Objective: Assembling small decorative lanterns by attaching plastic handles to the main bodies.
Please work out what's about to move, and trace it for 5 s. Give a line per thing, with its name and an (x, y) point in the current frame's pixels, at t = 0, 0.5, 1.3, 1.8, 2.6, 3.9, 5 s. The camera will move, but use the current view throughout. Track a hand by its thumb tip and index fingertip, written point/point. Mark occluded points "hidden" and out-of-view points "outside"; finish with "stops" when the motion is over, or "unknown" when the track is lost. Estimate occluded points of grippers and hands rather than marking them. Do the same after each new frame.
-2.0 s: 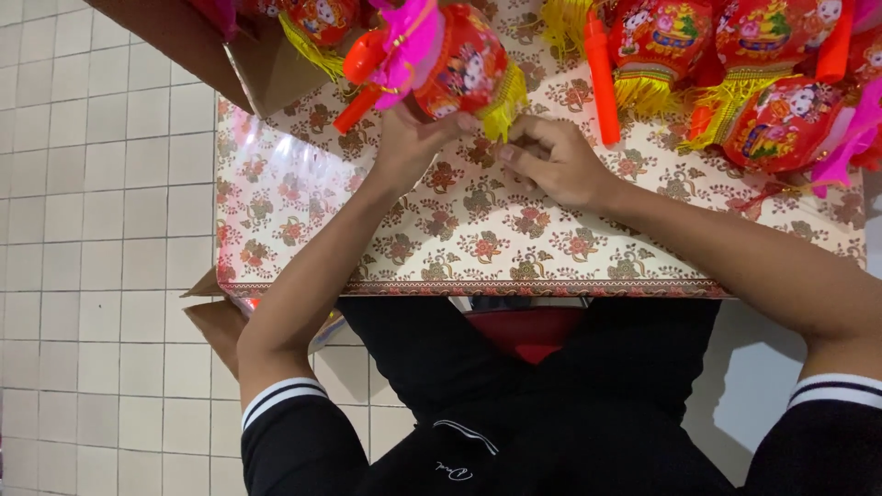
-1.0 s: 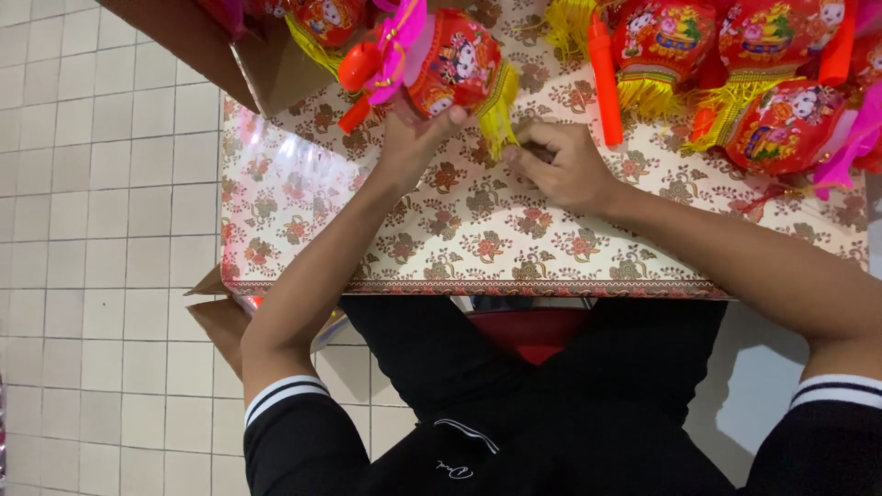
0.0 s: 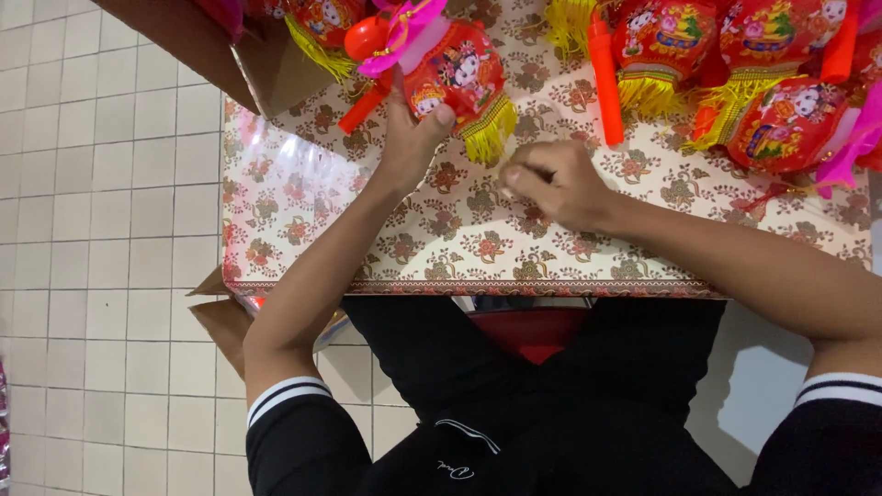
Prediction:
red lantern with pink roof and yellow fringe: (449, 69) (468, 85) (468, 89) (450, 82) (444, 73) (465, 91) (469, 93)
left hand: (448, 111)/(403, 49) (474, 140)/(459, 63) (468, 140)/(456, 71) (439, 122)/(425, 67) (427, 98)/(434, 73) (446, 133)/(429, 66) (478, 156)/(468, 85)
right hand: (506, 172)/(501, 190) (509, 166)/(511, 185) (527, 130)/(526, 157) (516, 148)/(513, 143) (495, 176)/(490, 192) (505, 169)/(510, 186) (545, 125)/(537, 98)

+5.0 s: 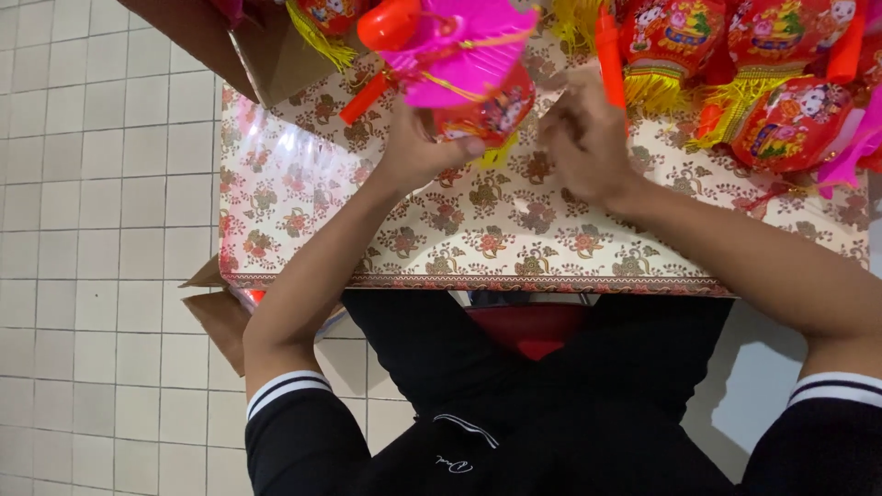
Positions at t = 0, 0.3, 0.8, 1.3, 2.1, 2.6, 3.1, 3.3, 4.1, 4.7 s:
red lantern with pink roof and yellow fringe: (478, 83) (503, 100) (510, 109) (486, 85) (500, 88) (495, 81) (499, 86) (497, 85) (509, 127) (483, 125)
left hand: (487, 148)/(476, 74) (507, 171)/(489, 87) (502, 178)/(500, 105) (488, 148)/(479, 81) (526, 145)/(487, 81) (517, 146)/(474, 68) (514, 149)/(472, 66) (514, 150)/(473, 60) (473, 188)/(500, 97) (432, 155)/(480, 93)
right hand: (553, 118)/(546, 89) (567, 114)/(586, 78) (592, 130)/(595, 143) (576, 111)/(571, 108) (577, 122)/(594, 83) (574, 134)/(555, 151) (547, 180)/(546, 186) (529, 200)/(526, 212) (573, 107)/(566, 110) (546, 153)/(556, 149)

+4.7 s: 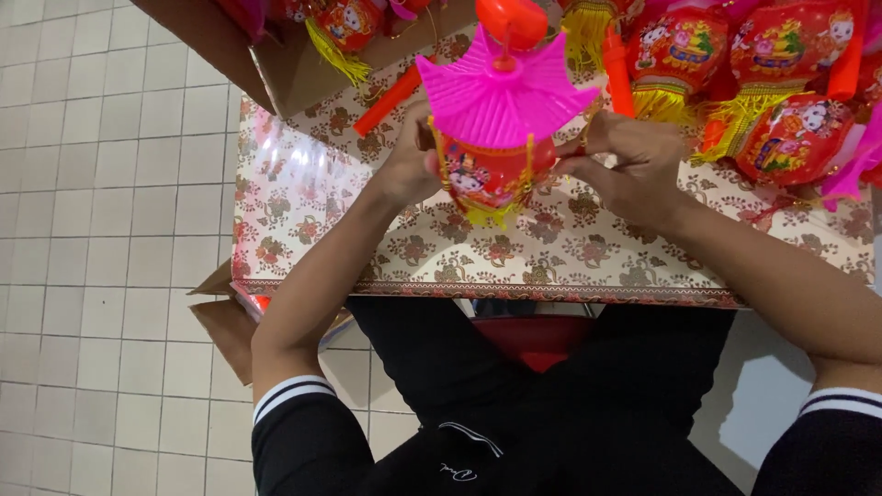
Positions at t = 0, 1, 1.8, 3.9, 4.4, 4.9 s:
red lantern with pink roof and yellow fringe: (496, 138) (494, 119) (806, 80) hidden hidden hidden
red lantern with pink roof and yellow fringe: (349, 22) (349, 22) (349, 22) hidden hidden (439, 90)
orange plastic stick handle: (390, 99) (390, 99) (390, 99) (390, 99) (485, 139) (612, 207)
left hand: (449, 165)/(495, 107) (442, 137)/(452, 113) (732, 86)/(744, 21) (444, 72)/(440, 97) (498, 124)/(490, 113) (442, 89)/(444, 80)
right hand: (556, 166)/(566, 162) (582, 114)/(597, 120) (835, 130)/outside (537, 114)/(528, 96) (496, 85)/(516, 32) (522, 142)/(506, 95)

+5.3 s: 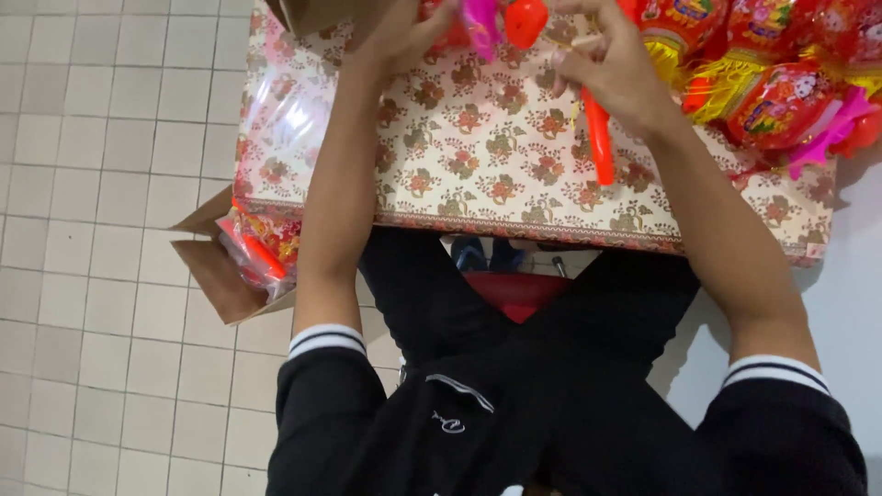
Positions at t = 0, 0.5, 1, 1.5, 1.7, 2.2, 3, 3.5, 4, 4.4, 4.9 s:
red lantern with pink roof and yellow fringe: (452, 25) (412, 25) (415, 17) (401, 0) stops
orange plastic stick handle: (597, 131) (609, 89) (587, 63) (572, 44) (574, 33) (576, 38) (580, 34) stops
left hand: (460, 1)/(462, 9) (398, 8)/(410, 9) (484, 2)/outside (548, 56)/(551, 18) (545, 48)/(549, 19) (547, 56)/(543, 33) (546, 50)/(543, 29) (544, 48)/(542, 25) (542, 46)/(546, 23) (539, 43)/(549, 21) (545, 47)/(544, 22)
right hand: (557, 60)/(561, 4) (569, 93)/(570, 55) (556, 68)/(546, 37) (555, 54)/(554, 28) (547, 52)/(561, 17) (563, 18)/(565, 22) (554, 48)/(569, 19) (566, 48)/(571, 15) (557, 45)/(565, 19) (559, 46)/(567, 15) (559, 39)/(567, 16)

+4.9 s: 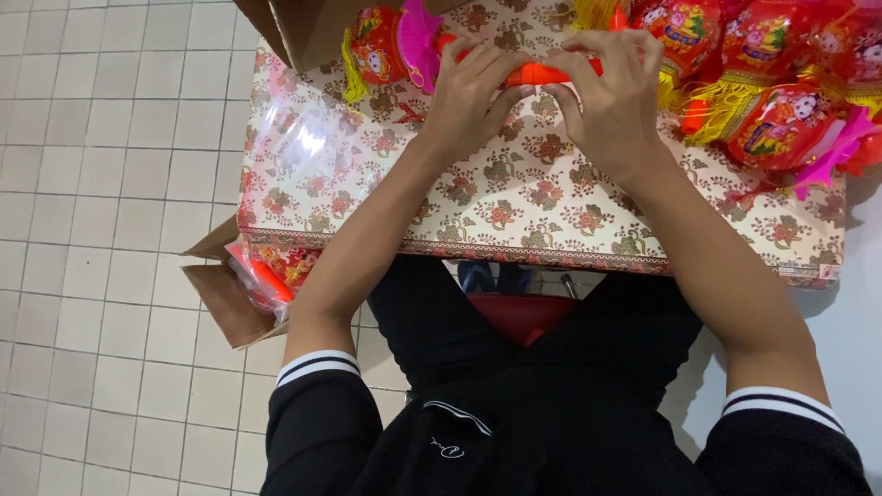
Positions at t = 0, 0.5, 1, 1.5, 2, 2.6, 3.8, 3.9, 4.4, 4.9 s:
orange plastic stick handle: (558, 72) (557, 86) (556, 80) (552, 94) (545, 102) (567, 78) (548, 78) (544, 79) (534, 82) (538, 64)
left hand: (532, 84)/(530, 61) (537, 92)/(536, 67) (535, 90)/(534, 64) (523, 80)/(515, 104) (520, 77)/(510, 107) (529, 85)/(524, 94) (534, 97)/(547, 57) (533, 96)/(542, 63) (542, 97)/(524, 76) (535, 82)/(527, 40)
right hand: (546, 76)/(551, 55) (556, 88)/(553, 61) (542, 91)/(546, 64) (534, 91)/(537, 79) (534, 108)/(533, 78) (541, 85)/(552, 60) (562, 80)/(563, 71) (560, 79)/(559, 73) (552, 80)/(557, 80) (579, 52)/(578, 52)

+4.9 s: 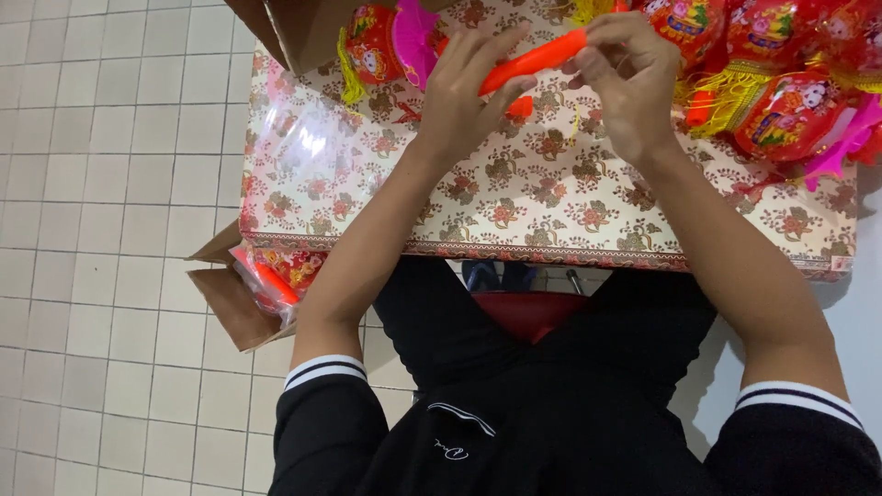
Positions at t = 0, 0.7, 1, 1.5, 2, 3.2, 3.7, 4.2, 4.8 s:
orange plastic stick handle: (535, 61) (521, 91) (521, 76) (521, 72) (523, 74) (528, 77) (526, 86) (519, 78) (511, 89)
left hand: (533, 79)/(524, 37) (541, 102)/(541, 81) (541, 96)/(544, 80) (541, 99)/(539, 82) (541, 96)/(539, 80) (536, 91)/(544, 59) (542, 104)/(533, 73) (537, 89)/(533, 62) (521, 78)/(508, 85)
right hand: (577, 47)/(576, 47) (539, 73)/(540, 46) (545, 89)/(552, 92) (543, 90)/(543, 86) (536, 95)/(545, 84) (549, 82)/(557, 71) (547, 99)/(529, 82) (539, 88)/(548, 84) (531, 105)/(548, 87)

